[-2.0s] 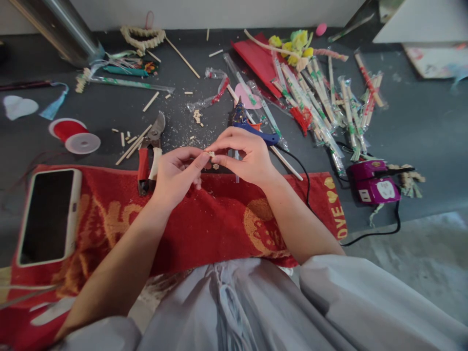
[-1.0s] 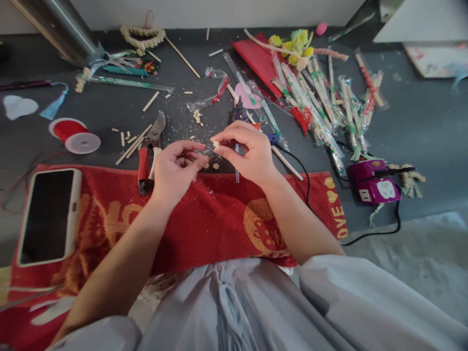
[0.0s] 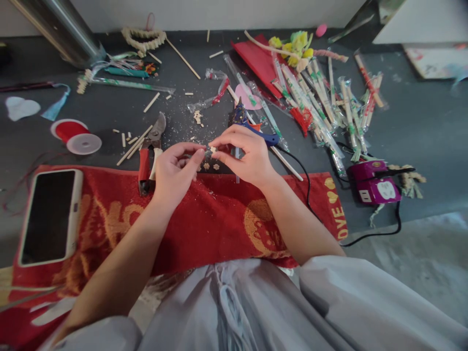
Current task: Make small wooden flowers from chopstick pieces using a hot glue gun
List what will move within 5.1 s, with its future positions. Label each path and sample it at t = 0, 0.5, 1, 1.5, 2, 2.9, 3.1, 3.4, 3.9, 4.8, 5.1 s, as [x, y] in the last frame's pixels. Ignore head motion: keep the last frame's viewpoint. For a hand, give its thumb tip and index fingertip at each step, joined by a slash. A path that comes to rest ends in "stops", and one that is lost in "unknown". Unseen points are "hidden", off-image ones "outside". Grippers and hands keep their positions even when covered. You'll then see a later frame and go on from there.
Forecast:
blue hot glue gun: [249, 123] [249, 123] [249, 123] [242, 130] [247, 117] [230, 99] [229, 95] [221, 108] [227, 107] [218, 116] [225, 107]
small wooden flower of glued chopstick pieces: [213, 149] [211, 154] [206, 151] [206, 152] [205, 152] [187, 138] [203, 149] [213, 160] stops
left hand: [203, 150]/[204, 151] [209, 154]/[209, 157] [204, 152]/[203, 157] [204, 152]/[204, 157] [202, 152]/[202, 156] [186, 137]/[186, 147] [203, 149]/[198, 155] [215, 156]/[208, 165] [213, 154]/[208, 165] [218, 156]/[206, 167] [216, 160]/[209, 165]
right hand: [210, 154]/[208, 148] [208, 158]/[206, 154] [254, 127]/[247, 118] [250, 142]/[251, 124] [254, 133]/[255, 117] [236, 128]/[231, 134] [218, 146]/[223, 129] [207, 168]/[212, 134] [208, 164]/[212, 136] [209, 165]/[209, 144] [209, 161]/[213, 133]

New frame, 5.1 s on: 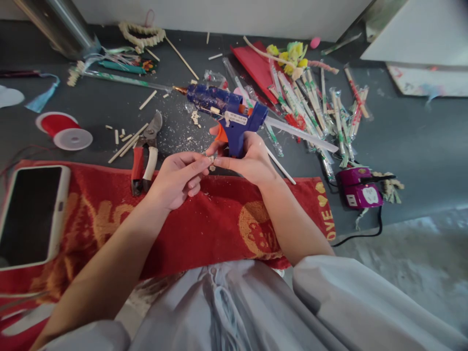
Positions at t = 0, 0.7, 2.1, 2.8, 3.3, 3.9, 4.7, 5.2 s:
blue hot glue gun: [228, 110] [231, 104] [224, 125] [225, 125] [227, 124] [251, 119] [253, 136] [253, 136]
small wooden flower of glued chopstick pieces: [212, 159] [183, 139] [174, 135] [174, 135] [175, 134] [177, 135] stops
left hand: [213, 162]/[206, 166] [181, 138]/[188, 144] [173, 135]/[182, 139] [174, 134]/[183, 138] [175, 132]/[181, 137] [175, 135]/[183, 138] stops
right hand: [207, 162]/[211, 135] [226, 137]/[220, 134] [223, 145]/[232, 156] [226, 146]/[230, 156] [227, 145]/[231, 155] [255, 135]/[256, 119] [215, 122]/[210, 123] [200, 126]/[198, 127]

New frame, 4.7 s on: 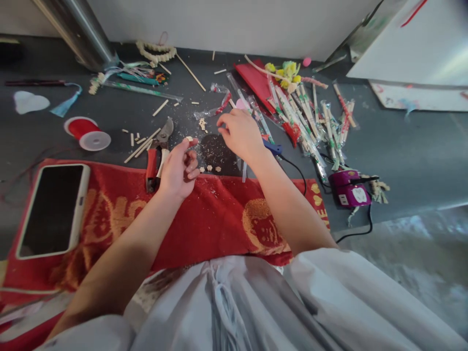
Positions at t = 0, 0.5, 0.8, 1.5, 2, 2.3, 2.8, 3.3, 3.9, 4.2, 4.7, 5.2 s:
small wooden flower of glued chopstick pieces: [189, 139] [192, 140] [193, 140] [196, 150] [209, 162] [209, 160] [210, 161] [212, 163] stops
left hand: [189, 135]/[195, 142] [190, 138]/[197, 143] [193, 138]/[199, 143] [197, 147]/[200, 154] [211, 158]/[207, 168] [209, 156]/[206, 168] [211, 158]/[208, 168] [213, 159]/[210, 168] [216, 165]/[211, 170] [218, 166]/[211, 171] stops
right hand: [222, 128]/[217, 129] [208, 132]/[206, 132] [208, 131]/[207, 132] [214, 154]/[215, 152] [214, 163]/[214, 156] [212, 163]/[213, 158] [212, 163]/[212, 159] [214, 165]/[216, 166] [216, 163]/[218, 168] [216, 164]/[217, 169] [214, 166]/[217, 164] [214, 167]/[216, 166]

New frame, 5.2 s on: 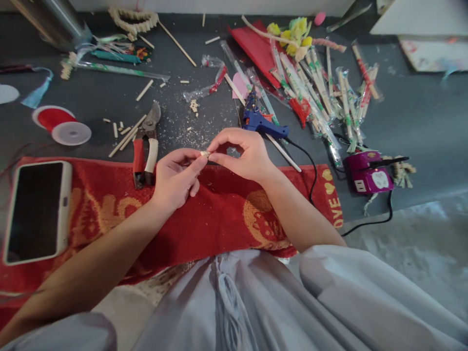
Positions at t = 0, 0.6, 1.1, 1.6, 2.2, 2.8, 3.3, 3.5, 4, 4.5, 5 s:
small wooden flower of glued chopstick pieces: [205, 154] [207, 158] [206, 156] [200, 151] [205, 152] [204, 154] [205, 153] [206, 157] [209, 157] [198, 152] [193, 154]
left hand: [212, 156]/[202, 159] [213, 162]/[202, 162] [212, 158]/[201, 160] [202, 146]/[203, 156] [210, 154]/[207, 160] [208, 156]/[213, 156] [208, 156]/[209, 160] [207, 158]/[209, 162] [208, 161]/[211, 166] [199, 150]/[203, 161] [193, 156]/[197, 160]
right hand: [204, 156]/[208, 155] [208, 158]/[210, 160] [209, 150]/[215, 151] [218, 133]/[223, 149] [207, 152]/[208, 155] [229, 134]/[223, 143] [210, 154]/[207, 152] [211, 154]/[207, 160] [210, 158]/[212, 162] [235, 122]/[234, 133] [228, 132]/[231, 139]

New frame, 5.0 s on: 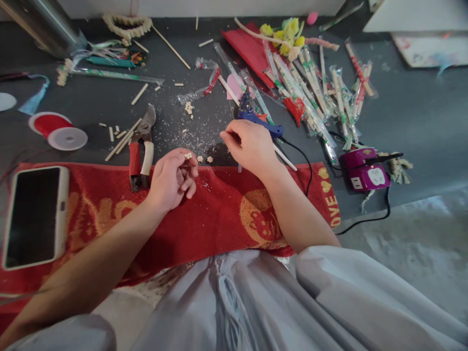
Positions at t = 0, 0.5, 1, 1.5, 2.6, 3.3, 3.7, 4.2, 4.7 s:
small wooden flower of glued chopstick pieces: [188, 156] [194, 158] [199, 159] stops
left hand: [188, 159]/[192, 162] [195, 158]/[197, 166] [203, 158]/[203, 165] [200, 160]/[203, 167] [205, 161]/[202, 167] [208, 161]/[204, 162] [205, 161]/[203, 164] [206, 161]/[206, 165] [209, 163]/[203, 171]
right hand: [223, 134]/[226, 141] [201, 156]/[197, 153] [205, 156]/[203, 161] [231, 128]/[227, 137] [199, 163]/[197, 158] [204, 157]/[207, 160] [207, 158]/[210, 164] [220, 133]/[222, 144] [203, 159]/[198, 161]

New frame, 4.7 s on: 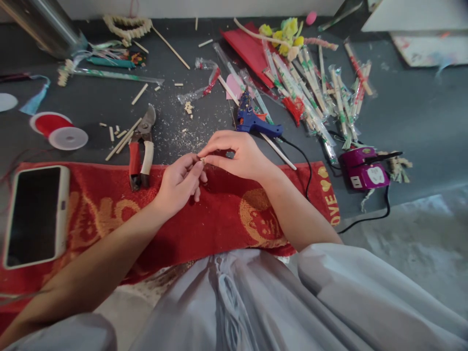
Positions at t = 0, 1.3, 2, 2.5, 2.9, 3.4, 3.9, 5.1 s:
left hand: [208, 162]/[203, 170] [200, 164]/[197, 161] [198, 164]/[197, 159] [200, 161]/[196, 159] [201, 160]/[200, 154] [197, 156]/[201, 157] [201, 153]/[199, 162] [203, 159]/[198, 161]
right hand: [203, 158]/[197, 160] [205, 158]/[203, 161] [203, 159]/[202, 162] [200, 158]/[202, 160] [202, 157]/[204, 159] [203, 157]/[204, 161] [200, 157]/[203, 158] [221, 155]/[220, 157]

